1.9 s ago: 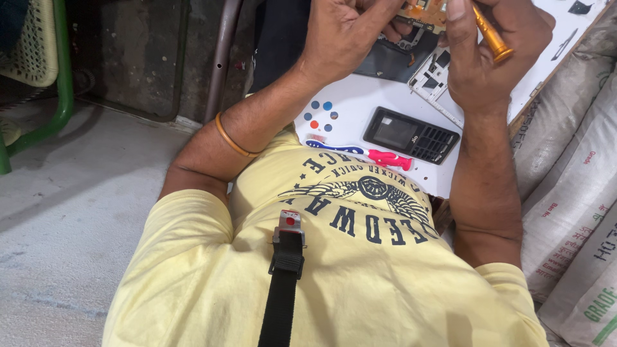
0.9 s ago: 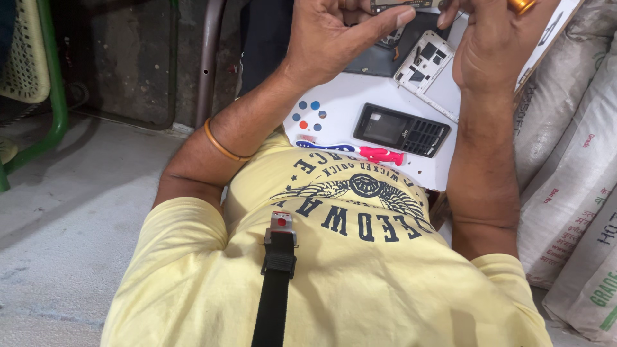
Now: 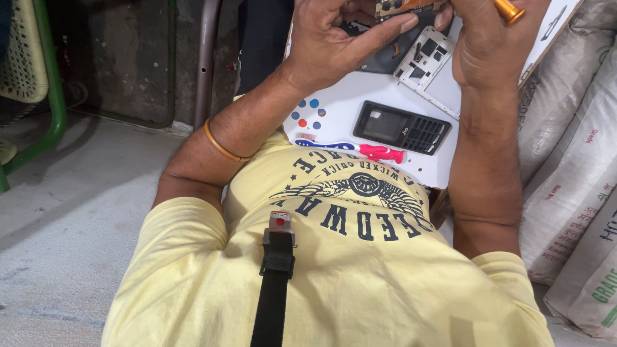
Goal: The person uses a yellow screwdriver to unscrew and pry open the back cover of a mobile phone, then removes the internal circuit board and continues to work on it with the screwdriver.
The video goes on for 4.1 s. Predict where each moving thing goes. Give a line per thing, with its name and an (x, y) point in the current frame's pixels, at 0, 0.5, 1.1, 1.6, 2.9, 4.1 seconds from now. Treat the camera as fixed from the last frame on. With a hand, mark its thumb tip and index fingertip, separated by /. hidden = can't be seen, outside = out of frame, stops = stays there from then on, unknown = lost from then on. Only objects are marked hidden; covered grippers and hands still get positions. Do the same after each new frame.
left hand: (402, 25)/(398, 8) (404, 30)/(398, 8) (404, 25)/(394, 10) (403, 23)/(396, 5) (404, 25)/(397, 2) (393, 5)/outside
right hand: outside outside outside outside/(483, 1) outside outside

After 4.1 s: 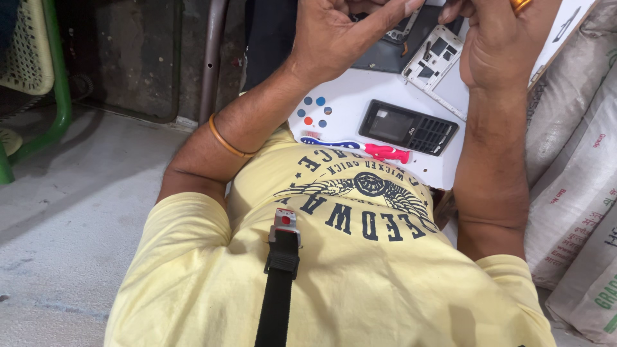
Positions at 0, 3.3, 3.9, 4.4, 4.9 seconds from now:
yellow-orange screwdriver: (521, 5) (514, 12) (491, 25) (523, 2) outside
left hand: (402, 3)/outside outside/(389, 3) outside/(381, 14) unknown
right hand: outside outside (456, 1)/(460, 1) outside outside

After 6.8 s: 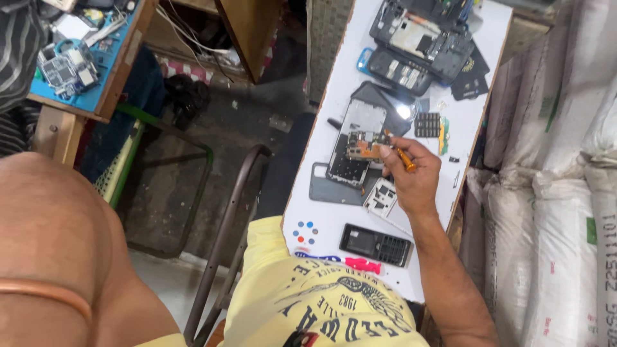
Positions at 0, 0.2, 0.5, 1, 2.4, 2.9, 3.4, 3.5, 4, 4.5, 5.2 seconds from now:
phone circuit board with copper patch: (368, 147) (369, 151) (368, 145) (370, 140) (357, 153) (357, 147) (357, 147) (357, 149) (360, 147) (364, 139) (358, 142)
yellow-orange screwdriver: (402, 155) (402, 158) (401, 155) (403, 151) (387, 156) (383, 154) (385, 156) (384, 159) (390, 158) (394, 157) (388, 158)
right hand: (384, 150)/(386, 141) (384, 153)/(385, 144) (383, 149)/(385, 139) (389, 144)/(391, 136) (372, 151)/(373, 145) (369, 153)/(372, 147) (371, 152)/(373, 148) (369, 154)/(371, 151) (374, 150)/(375, 150) (377, 146)/(379, 151) (371, 149)/(373, 154)

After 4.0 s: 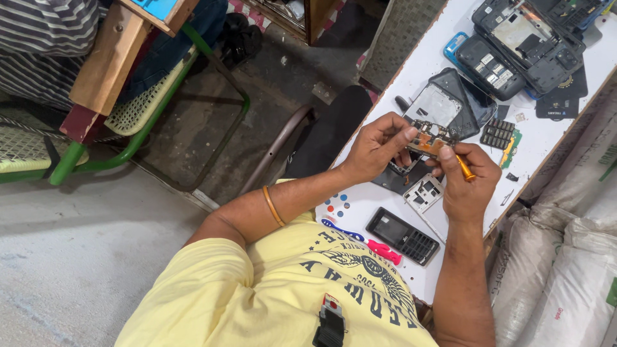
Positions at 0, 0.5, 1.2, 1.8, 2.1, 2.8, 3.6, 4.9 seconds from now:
phone circuit board with copper patch: (430, 140) (439, 133) (430, 134) (422, 137) (424, 137) (424, 138) (417, 139) (431, 138)
yellow-orange screwdriver: (461, 163) (466, 164) (458, 162) (449, 163) (453, 163) (453, 165) (444, 164) (464, 166)
left hand: (410, 134)/(411, 136) (412, 140)/(418, 133) (415, 144)/(419, 131) (417, 148)/(418, 141) (415, 148)/(420, 140) (414, 149)/(418, 141) (412, 146)/(414, 142) (407, 137)/(416, 132)
right hand: (446, 148)/(444, 149) (452, 146)/(449, 151) (444, 147)/(441, 152) (433, 151)/(432, 156) (438, 148)/(434, 152) (439, 149)/(434, 156) (429, 152)/(427, 157) (451, 145)/(440, 152)

